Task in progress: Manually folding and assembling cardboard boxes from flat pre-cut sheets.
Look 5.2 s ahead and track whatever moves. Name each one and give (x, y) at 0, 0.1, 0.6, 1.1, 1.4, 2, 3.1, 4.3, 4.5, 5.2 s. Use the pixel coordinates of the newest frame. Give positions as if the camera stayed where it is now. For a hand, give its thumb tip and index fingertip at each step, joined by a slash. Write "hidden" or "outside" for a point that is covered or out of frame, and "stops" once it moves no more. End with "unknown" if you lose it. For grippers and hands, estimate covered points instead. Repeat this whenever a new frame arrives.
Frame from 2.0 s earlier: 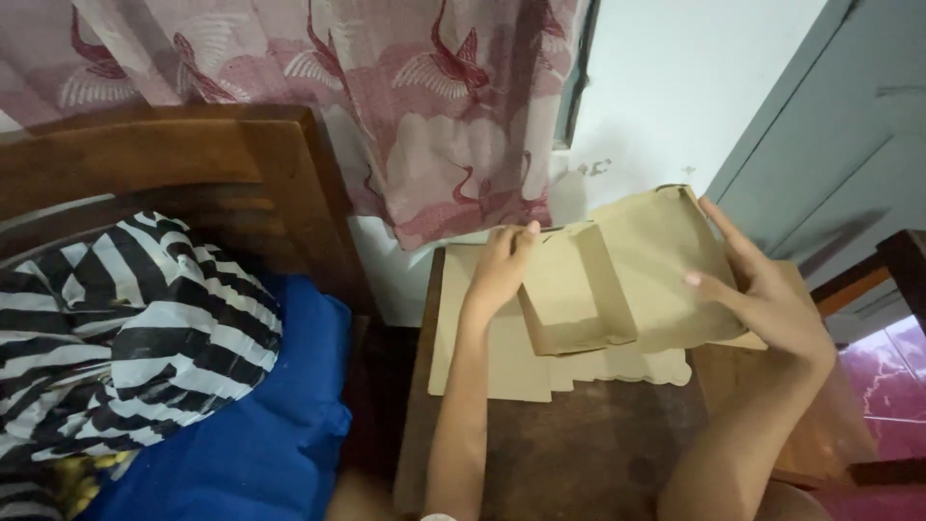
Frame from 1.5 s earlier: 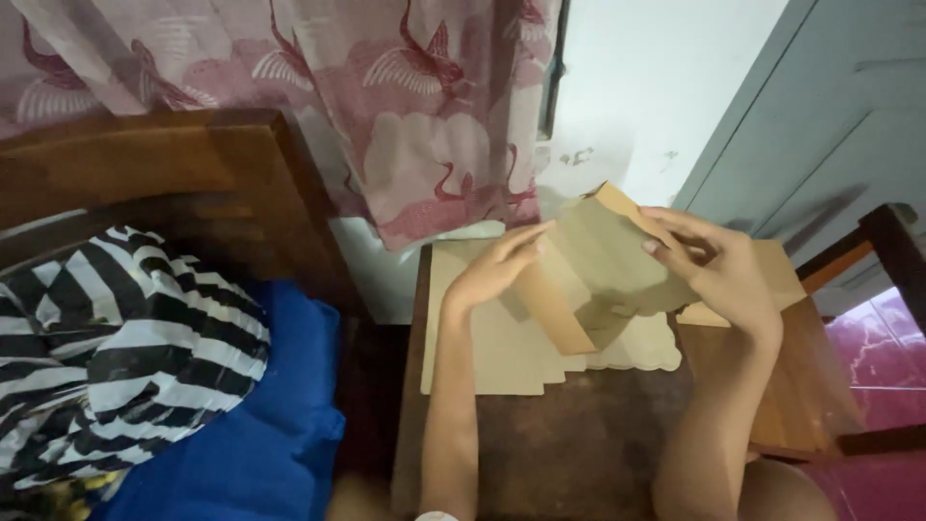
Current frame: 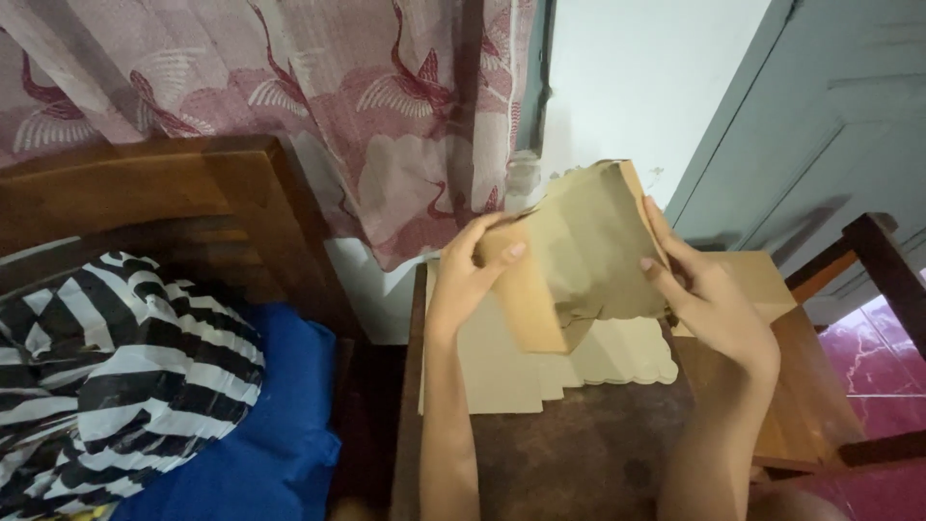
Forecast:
brown cardboard box: (576, 260) (581, 245) (585, 255) (593, 252) (602, 270) (582, 275) (553, 219) (546, 254) (567, 250) (781, 317)
left hand: (519, 247)/(508, 214) (520, 262)/(501, 198) (512, 380)/(477, 205) (500, 351)/(458, 187) (534, 349)/(515, 200) (560, 350)/(542, 206) (522, 228)/(477, 201) (478, 225)/(441, 179) (499, 222)/(460, 177) (638, 311)/(651, 298)
right hand: (645, 262)/(644, 196) (664, 251)/(667, 192) (701, 252)/(678, 193) (722, 253)/(720, 181) (697, 271)/(674, 190) (619, 272)/(602, 213) (578, 265)/(625, 182) (628, 237)/(619, 190) (645, 246)/(640, 193) (859, 317)/(848, 284)

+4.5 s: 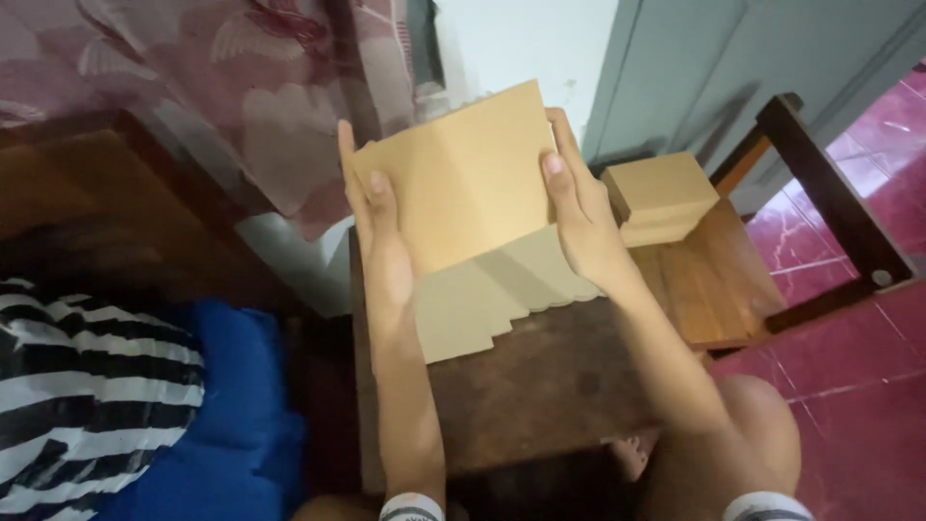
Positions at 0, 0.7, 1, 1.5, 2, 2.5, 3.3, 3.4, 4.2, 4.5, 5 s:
brown cardboard box: (460, 181) (699, 212) (714, 287) (679, 269) (669, 268) (683, 262) stops
left hand: (374, 163)/(335, 119) (567, 233)/(582, 217) (605, 309)/(620, 316) (577, 291)/(589, 303) (559, 283)/(577, 294) (560, 275)/(576, 283) (480, 351)/(482, 315) (481, 351)/(482, 315) (479, 352)/(475, 315) (478, 351)/(476, 316) (474, 339)/(474, 318)
right hand: (542, 162)/(534, 105) (765, 198)/(757, 168) (759, 270)/(757, 274) (727, 261)/(723, 249) (715, 258)/(714, 245) (729, 258)/(749, 237) (509, 337)/(506, 315) (509, 334)/(508, 316) (514, 329)/(501, 318) (510, 324)/(496, 316) (508, 311)/(504, 306)

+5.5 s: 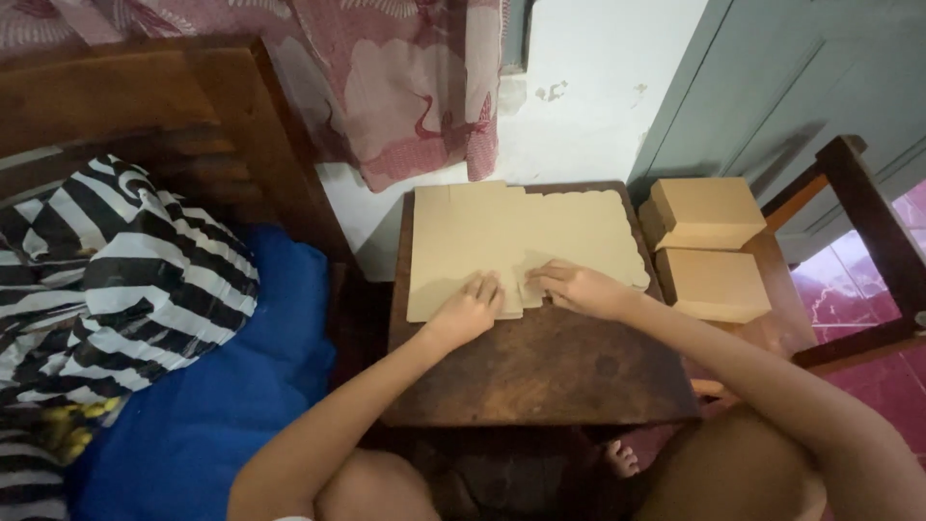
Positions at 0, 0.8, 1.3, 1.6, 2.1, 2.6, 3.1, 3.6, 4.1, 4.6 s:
flat pre-cut cardboard sheet: (521, 247) (522, 244) (525, 237) (519, 228) (521, 244) (532, 278) (537, 292) (537, 287) (548, 295) (545, 274)
left hand: (494, 307)/(499, 290) (478, 292)/(487, 283) (489, 279)/(491, 280) (452, 269)/(457, 269) (476, 298)/(493, 283) (541, 369)/(545, 367) (566, 397)/(573, 397) (556, 443)/(596, 394) (602, 299)/(617, 258) (538, 166)/(535, 137)
right hand: (543, 289)/(542, 291) (555, 287)/(541, 268) (555, 280)/(545, 260) (558, 274)/(550, 247) (610, 251)/(578, 240) (620, 249)/(600, 225) (588, 260)/(616, 190) (612, 199)/(653, 153) (573, 191)/(566, 178) (576, 173)/(579, 158)

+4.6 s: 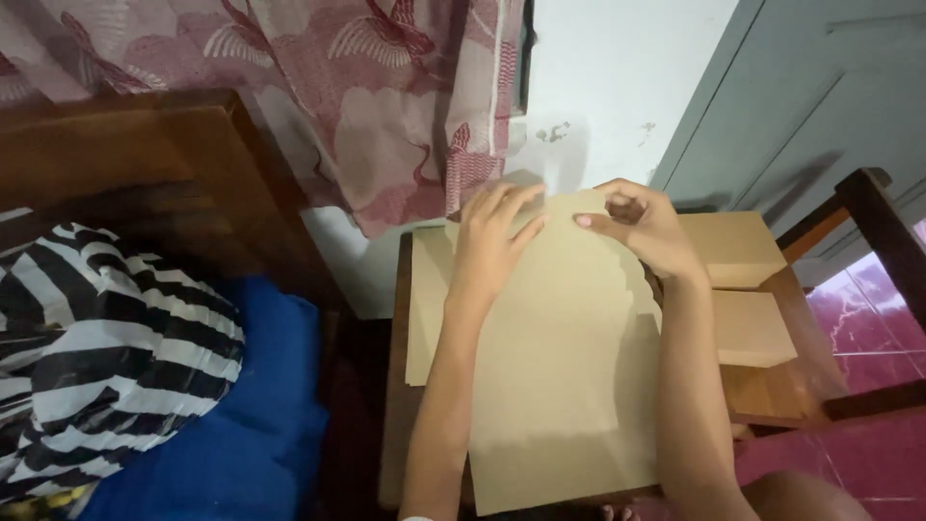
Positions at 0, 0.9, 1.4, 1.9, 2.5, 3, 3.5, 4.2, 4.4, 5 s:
flat pre-cut cardboard sheet: (561, 344) (559, 347) (559, 348) (557, 349) (556, 361) (563, 364) (566, 357) stops
left hand: (548, 220)/(545, 190) (496, 222)/(493, 220) (490, 223)/(489, 219) (494, 219)/(492, 213) (553, 229)/(549, 225) (574, 233)/(572, 232) (575, 223)/(574, 223) (571, 209)/(566, 191) (568, 205)/(571, 194) (568, 218)/(565, 213)
right hand: (588, 223)/(591, 206) (615, 224)/(612, 199) (603, 228)/(601, 202) (589, 235)/(600, 203) (577, 242)/(578, 219) (601, 228)/(604, 211) (598, 232)/(600, 220) (583, 219)/(584, 200) (582, 222)/(588, 190) (572, 208)/(579, 184)

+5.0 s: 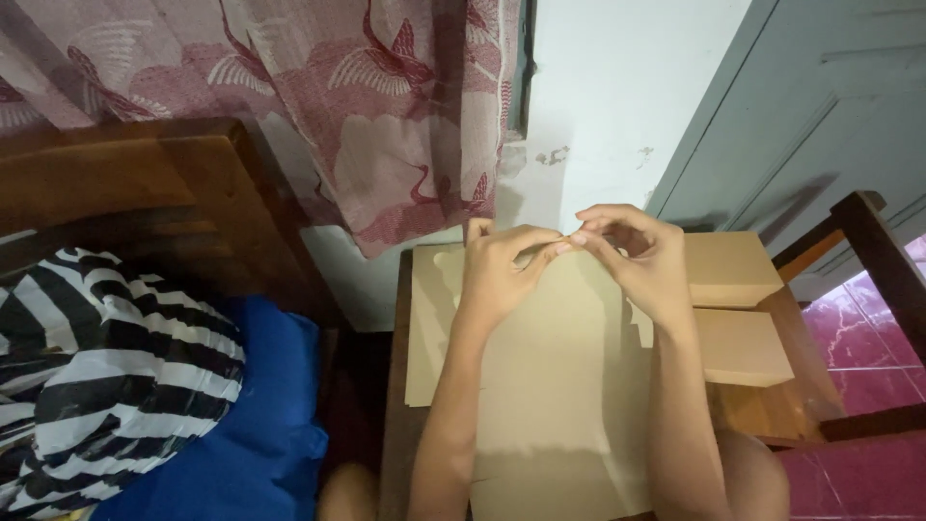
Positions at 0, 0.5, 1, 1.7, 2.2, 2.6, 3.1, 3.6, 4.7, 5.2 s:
left hand: (568, 249)/(565, 244) (564, 237)/(566, 239) (560, 229)/(564, 237) (567, 237)/(567, 238) (565, 239)/(569, 242) (564, 238)/(568, 240) (556, 238)/(563, 243) (554, 241)/(555, 244) (545, 235)/(560, 238) (473, 239)/(457, 230)
right hand: (572, 238)/(579, 216) (572, 223)/(585, 246) (575, 235)/(574, 248) (586, 227)/(596, 259) (590, 234)/(597, 264) (583, 228)/(590, 256) (583, 229)/(598, 264) (570, 242)/(583, 263) (561, 261)/(569, 217) (643, 232)/(616, 220)

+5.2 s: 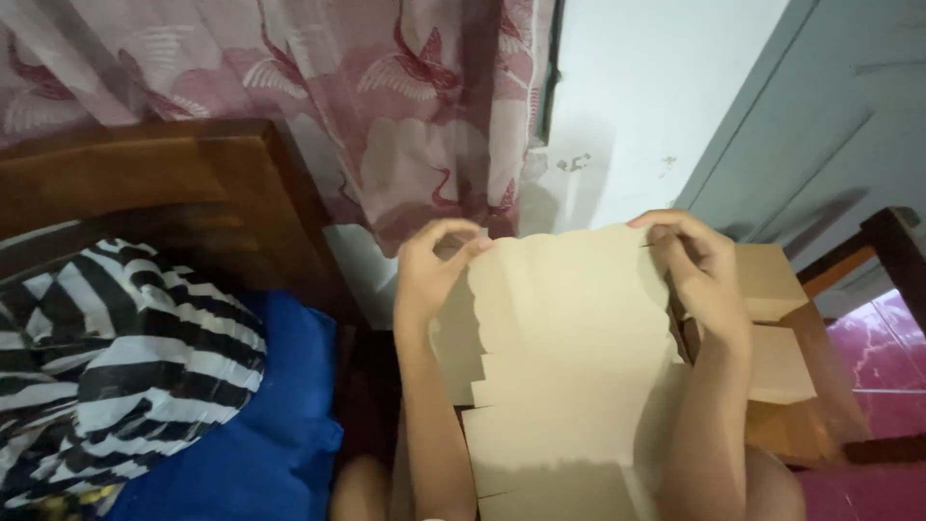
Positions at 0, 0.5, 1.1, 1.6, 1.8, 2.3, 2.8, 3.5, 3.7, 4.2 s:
left hand: (495, 240)/(479, 231) (532, 238)/(522, 247) (536, 260)/(537, 244) (551, 248)/(547, 239) (560, 267)/(557, 246) (563, 269)/(563, 251) (552, 268)/(548, 257) (553, 251)/(551, 252) (555, 249)/(544, 258) (562, 246)/(549, 266)
right hand: (664, 239)/(638, 225) (550, 266)/(557, 240) (557, 257)/(563, 243) (576, 244)/(567, 229) (577, 246)/(560, 241) (579, 258)/(565, 263) (573, 255)/(575, 234) (584, 243)/(580, 238) (586, 237)/(582, 234) (580, 249)/(579, 231)

